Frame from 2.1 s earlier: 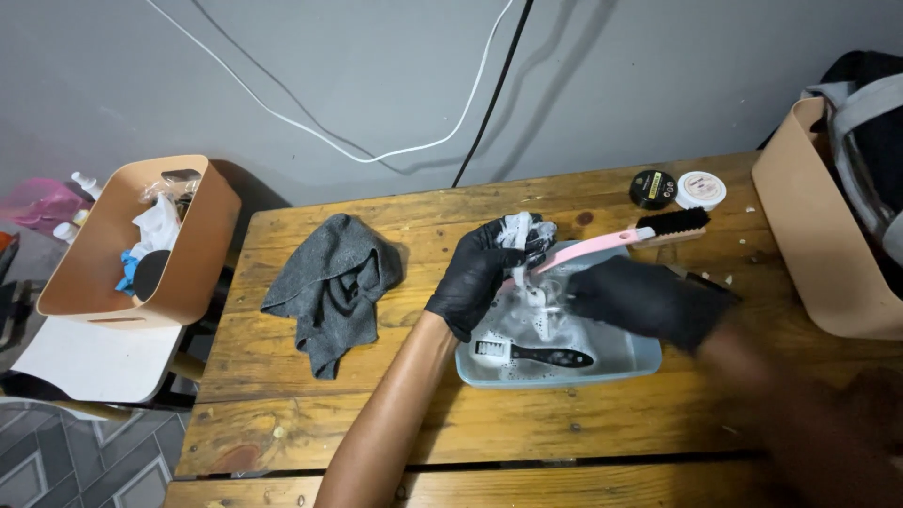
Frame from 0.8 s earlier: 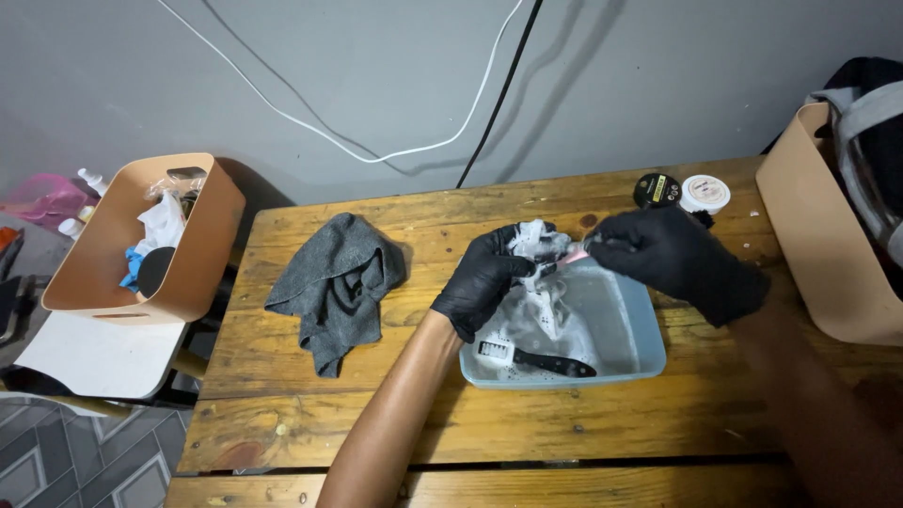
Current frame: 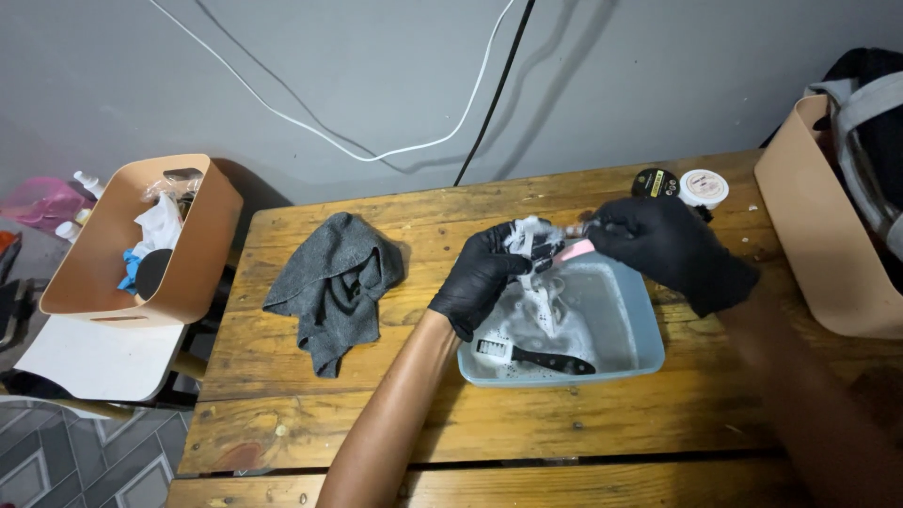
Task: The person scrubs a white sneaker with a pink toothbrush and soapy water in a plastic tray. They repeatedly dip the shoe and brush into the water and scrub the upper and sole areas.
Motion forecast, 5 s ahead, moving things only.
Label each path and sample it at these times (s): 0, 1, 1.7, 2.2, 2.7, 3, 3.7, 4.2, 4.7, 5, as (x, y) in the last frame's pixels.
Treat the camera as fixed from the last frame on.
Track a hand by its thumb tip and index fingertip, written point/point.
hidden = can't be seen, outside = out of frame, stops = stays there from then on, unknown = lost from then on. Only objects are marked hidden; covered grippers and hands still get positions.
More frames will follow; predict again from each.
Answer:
clear-handled toothbrush: (576, 230) (576, 241) (576, 235) (578, 224) (576, 235) (572, 248) (575, 242) (572, 304) (589, 269) (580, 244)
left hand: (544, 268)/(545, 219) (541, 268)/(542, 221) (544, 268)/(546, 221) (546, 264)/(538, 213) (545, 270)/(547, 221) (545, 268)/(544, 220) (543, 267)/(541, 218) (530, 242)/(534, 210) (539, 256)/(540, 209) (542, 266)/(543, 216)
right hand: (587, 242)/(594, 226) (585, 243)/(590, 231) (578, 241)/(585, 230) (585, 230)/(593, 221) (583, 241)/(590, 228) (579, 245)/(585, 232) (582, 251)/(587, 234) (580, 301)/(596, 305) (606, 275)/(610, 262) (590, 249)/(595, 241)

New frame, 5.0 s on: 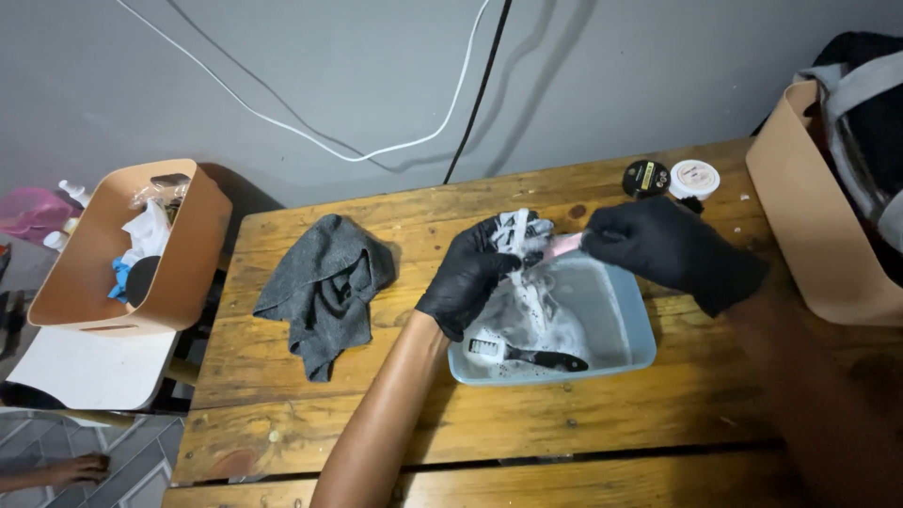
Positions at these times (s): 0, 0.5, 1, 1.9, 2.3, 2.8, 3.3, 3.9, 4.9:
clear-handled toothbrush: (569, 240) (564, 226) (564, 234) (563, 233) (560, 232) (560, 242) (560, 239) (567, 218) (562, 246)
right hand: (579, 244)/(584, 235) (579, 233)/(585, 227) (580, 243)/(583, 229) (578, 240)/(579, 231) (572, 239)/(574, 232) (568, 248)/(576, 231) (569, 253)/(574, 242) (570, 226)/(581, 220) (575, 253)/(580, 240)

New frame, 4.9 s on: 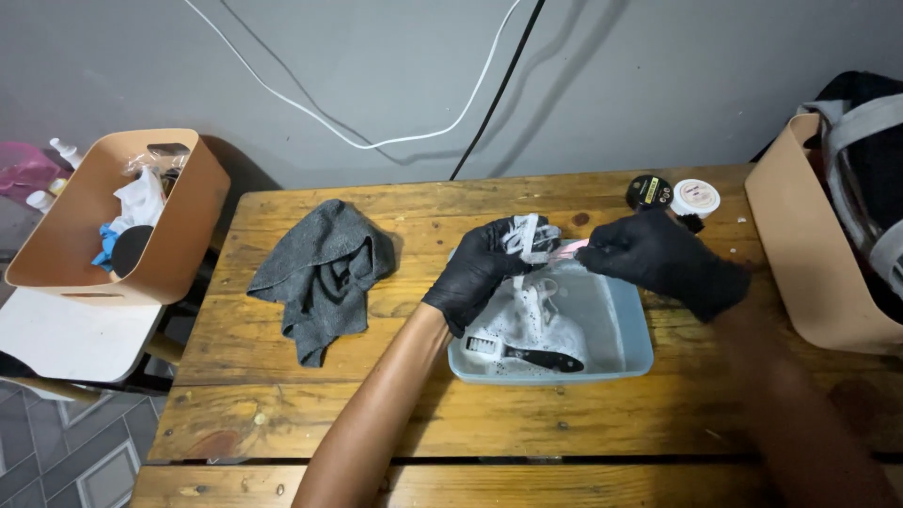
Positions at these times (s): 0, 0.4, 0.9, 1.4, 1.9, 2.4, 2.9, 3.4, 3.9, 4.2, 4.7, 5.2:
bunch of white soapy shoelaces: (526, 240) (525, 240) (529, 241) (526, 240) (526, 239) (525, 240) (513, 234) (517, 234) (532, 244) (531, 244) (529, 246) (531, 284)
clear-handled toothbrush: (567, 253) (569, 242) (568, 255) (568, 247) (568, 237) (566, 234) (581, 274) (541, 316) (573, 266) (567, 256) (560, 248) (565, 272)
left hand: (542, 263)/(545, 222) (542, 267)/(541, 220) (548, 265)/(545, 222) (548, 266)/(545, 225) (547, 266)/(542, 222) (542, 269)/(540, 222) (522, 263)/(528, 214) (534, 254)/(536, 215) (545, 277)/(550, 226) (544, 279)/(548, 226) (545, 276)/(556, 227) (565, 264)/(575, 275)
right hand: (580, 261)/(586, 249) (579, 250)/(584, 245) (584, 264)/(585, 261) (581, 258)/(586, 250) (582, 245)/(586, 242) (578, 240)/(587, 239) (612, 278)/(608, 278) (542, 329)/(551, 328) (586, 273)/(597, 271) (585, 266)/(590, 252) (581, 247)/(595, 246) (575, 248)/(604, 252)

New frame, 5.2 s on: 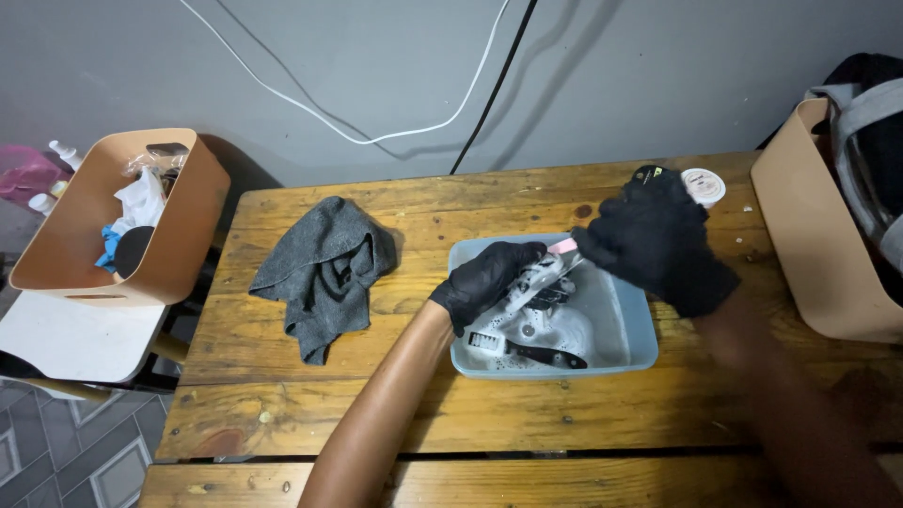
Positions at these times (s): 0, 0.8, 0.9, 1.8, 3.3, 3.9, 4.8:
left hand: (567, 257)/(578, 268) (561, 278)/(558, 278) (558, 274)/(556, 273) (564, 279)/(554, 271) (537, 247)/(540, 249) (533, 245)/(542, 250) (533, 240)/(534, 238)
right hand: (577, 241)/(607, 244) (567, 239)/(599, 245) (571, 239)/(601, 242) (559, 245)/(589, 250) (589, 240)/(613, 242) (586, 248)/(597, 239) (587, 253)/(593, 241)

